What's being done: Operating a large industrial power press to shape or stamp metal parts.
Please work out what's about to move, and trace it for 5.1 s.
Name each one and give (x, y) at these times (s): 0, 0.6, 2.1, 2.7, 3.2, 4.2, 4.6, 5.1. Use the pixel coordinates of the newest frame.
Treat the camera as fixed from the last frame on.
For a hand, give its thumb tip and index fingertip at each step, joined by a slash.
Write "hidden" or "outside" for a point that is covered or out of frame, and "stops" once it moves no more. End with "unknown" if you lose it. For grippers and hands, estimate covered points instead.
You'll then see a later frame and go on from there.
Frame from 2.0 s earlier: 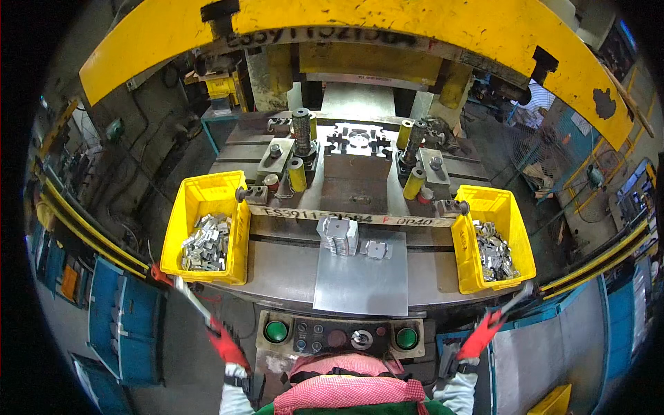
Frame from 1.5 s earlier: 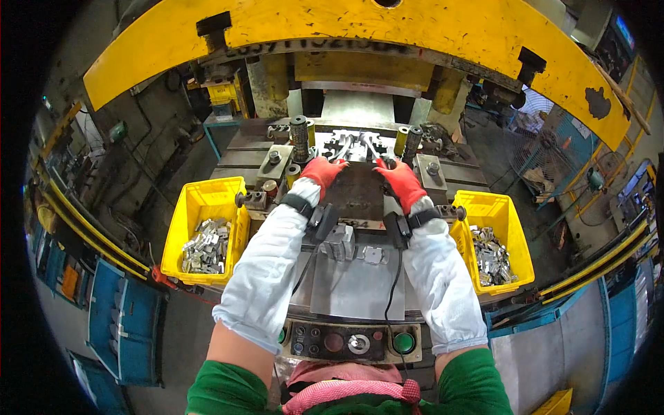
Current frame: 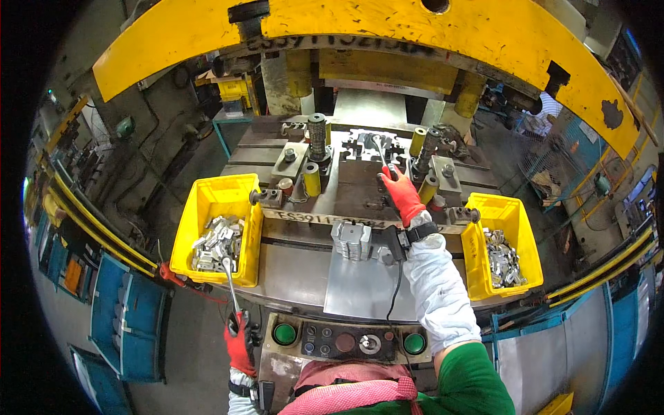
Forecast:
metal magnetic pickup wand: (231, 287) (246, 289) (258, 321) (252, 322) (234, 249) (212, 244) (228, 249) (232, 273)
metal magnetic pickup wand: (382, 155) (394, 152) (434, 328) (429, 328) (512, 245) (480, 264) (414, 259) (385, 154)
notched metal plate: hidden (392, 255) (392, 255) (392, 255) (392, 255) (392, 255) (408, 238) (374, 143)
left hand: (239, 316)/(241, 316) (256, 318)/(255, 316) (280, 333)/(263, 332) (271, 331)/(261, 333) (252, 281)/(248, 270) (219, 275)/(213, 267) (234, 284)/(236, 280) (240, 309)/(238, 307)
right hand: (381, 175)/(386, 168) (405, 168)/(402, 166) (418, 342)/(437, 340) (416, 340)/(435, 338) (486, 273)/(498, 262) (467, 299)/(477, 290) (413, 292)/(420, 278) (393, 174)/(393, 168)

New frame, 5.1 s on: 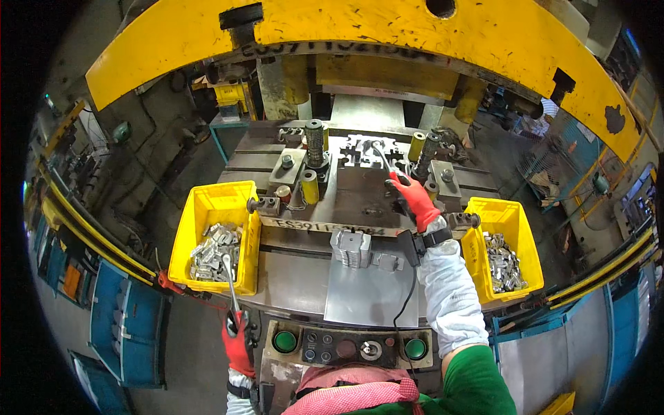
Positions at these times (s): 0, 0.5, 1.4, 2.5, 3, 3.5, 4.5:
metal magnetic pickup wand: (230, 282) (239, 328) (262, 318) (210, 331) (357, 160) (211, 237) (229, 280)
metal magnetic pickup wand: (384, 160) (496, 237) (437, 334) (509, 331) (386, 159) (522, 247) (391, 157)
notched metal plate: (387, 261) (387, 261) (387, 261) (387, 261) (387, 261) (387, 261) (381, 140)
left hand: (239, 319)/(237, 316) (257, 347)/(254, 345) (285, 337)/(254, 327) (229, 343)/(231, 340) (362, 171)/(356, 176) (218, 273)/(215, 265) (239, 313)/(239, 309)
right hand: (392, 181)/(392, 174) (470, 276)/(485, 265) (419, 348)/(437, 344) (492, 338)/(497, 337) (399, 179)/(402, 174) (511, 279)/(519, 270) (398, 182)/(403, 174)

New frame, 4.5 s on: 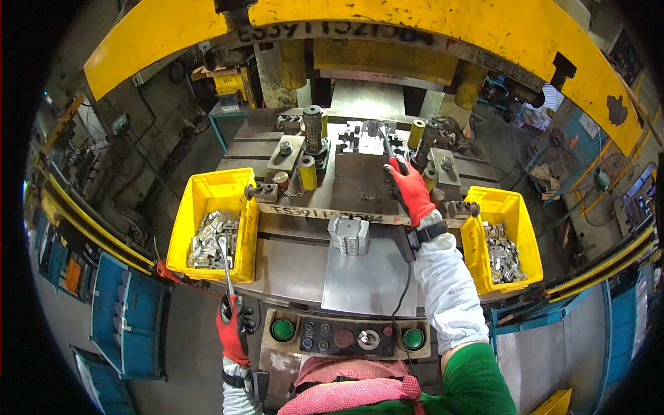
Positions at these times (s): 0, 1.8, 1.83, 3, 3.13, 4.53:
metal magnetic pickup wand: (227, 268) (220, 296) (220, 296) (247, 322) (259, 322) (257, 315)
metal magnetic pickup wand: (388, 145) (377, 148) (376, 148) (515, 290) (492, 327) (434, 325)
notched metal plate: (379, 129) (371, 138) (370, 138) (372, 142) (372, 142) hidden
left hand: (236, 301)/(237, 297) (233, 325)/(233, 324) (234, 325)/(233, 325) (257, 334)/(258, 338) (269, 332)/(268, 336) (277, 325)/(265, 327)
right hand: (395, 170)/(400, 162) (368, 171)/(383, 162) (366, 171)/(382, 163) (481, 303)/(497, 300) (467, 337)/(481, 336) (414, 338)/(434, 333)

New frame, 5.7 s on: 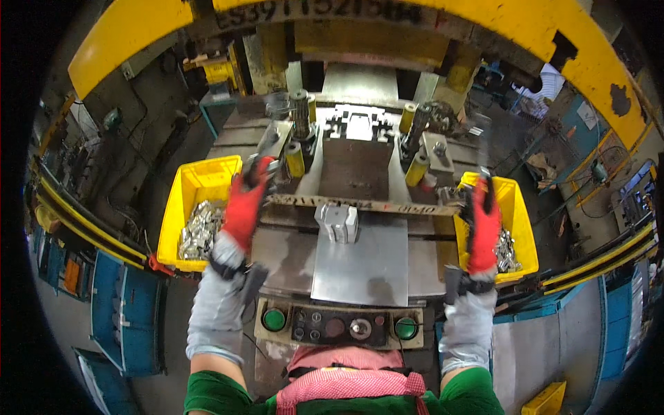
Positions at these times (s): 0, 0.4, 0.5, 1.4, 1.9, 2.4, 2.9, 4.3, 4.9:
metal magnetic pickup wand: (267, 138) (196, 239) (189, 229) (201, 271) (205, 274) (242, 311) (255, 300) (216, 247) (320, 117)
metal magnetic pickup wand: (482, 150) (492, 235) (412, 228) (375, 126) (377, 130) (491, 309) (434, 317) (511, 244) (461, 130)
notched metal plate: (335, 216) (335, 216) (335, 216) (364, 117) (365, 121) (363, 122) (363, 122) (363, 122) hidden
left hand: (266, 173)/(265, 165) (201, 273)/(197, 264) (203, 271)/(196, 260) (215, 303)/(215, 302) (219, 305)/(221, 306) (254, 322)/(253, 327) (278, 316)/(256, 314) (221, 276)/(221, 270) (322, 150)/(321, 149)
right hand: (475, 190)/(485, 179) (476, 272)/(486, 261) (407, 278)/(419, 258) (392, 141)/(384, 145) (393, 145)/(390, 150) (466, 315)/(482, 317) (412, 330)/(436, 325) (489, 268)/(491, 262) (455, 172)/(464, 155)

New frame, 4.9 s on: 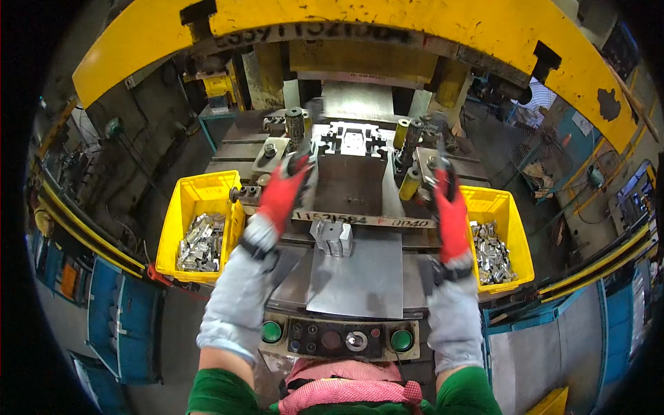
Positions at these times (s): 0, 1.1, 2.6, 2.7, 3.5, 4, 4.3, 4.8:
metal magnetic pickup wand: (305, 137) (305, 232) hidden hidden hidden hidden hidden (207, 296)
metal magnetic pickup wand: (441, 143) (355, 247) hidden hidden hidden hidden hidden (507, 282)
notched metal plate: (331, 230) (340, 229) (341, 140) stops
left hand: (307, 169)/(307, 168) (341, 265)/(341, 260) (271, 313)/(267, 314) (276, 302)/(271, 303) (308, 261)/(300, 260) (309, 263)/(300, 261) (287, 285)/(279, 284) (231, 319)/(218, 310)
right hand: (436, 185)/(446, 167) (361, 296)/(375, 269) (452, 331)/(467, 329) (444, 326)/(460, 324) (413, 308)/(423, 306) (408, 310)/(417, 310) (400, 322)/(410, 321) (475, 304)/(492, 298)

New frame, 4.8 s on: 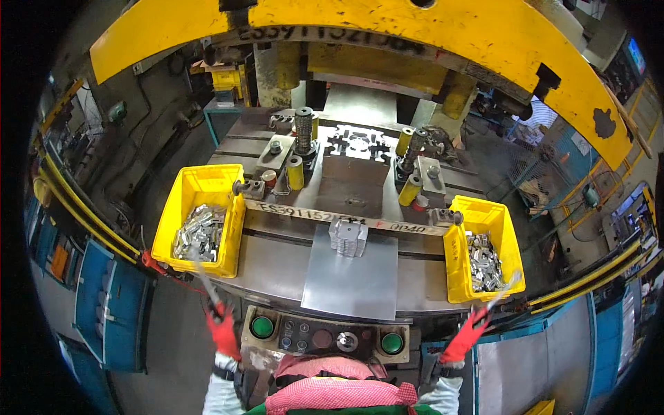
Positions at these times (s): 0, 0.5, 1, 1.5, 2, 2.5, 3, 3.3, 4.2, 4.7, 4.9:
metal magnetic pickup wand: (206, 282) (338, 147) (203, 233) (196, 247) (200, 267) (198, 281) (203, 286) (212, 309) (242, 304) (237, 304) (243, 300)
metal magnetic pickup wand: (502, 293) (363, 145) (495, 269) (358, 250) (373, 149) (383, 144) (379, 151) (482, 235) (415, 328) stops
notched metal plate: (349, 229) (349, 229) (349, 229) (350, 228) (367, 140) (375, 123) (368, 142) (359, 143) (359, 143) hidden hidden
left hand: (229, 307)/(216, 297) (351, 156)/(344, 164) (206, 264)/(200, 263) (209, 283)/(207, 275) (213, 301)/(210, 295) (212, 309)/(212, 306) (213, 316)/(214, 316) (227, 325)/(228, 328) (264, 323)/(242, 316) (258, 322)/(235, 314) (265, 320)/(241, 310)
right hand: (470, 311)/(486, 307) (378, 165)/(385, 160) (482, 292)/(493, 283) (367, 286)/(375, 270) (379, 172)/(380, 167) (385, 172)/(389, 164) (387, 173)/(388, 169) (446, 272)/(464, 264) (396, 343)/(421, 339) stops

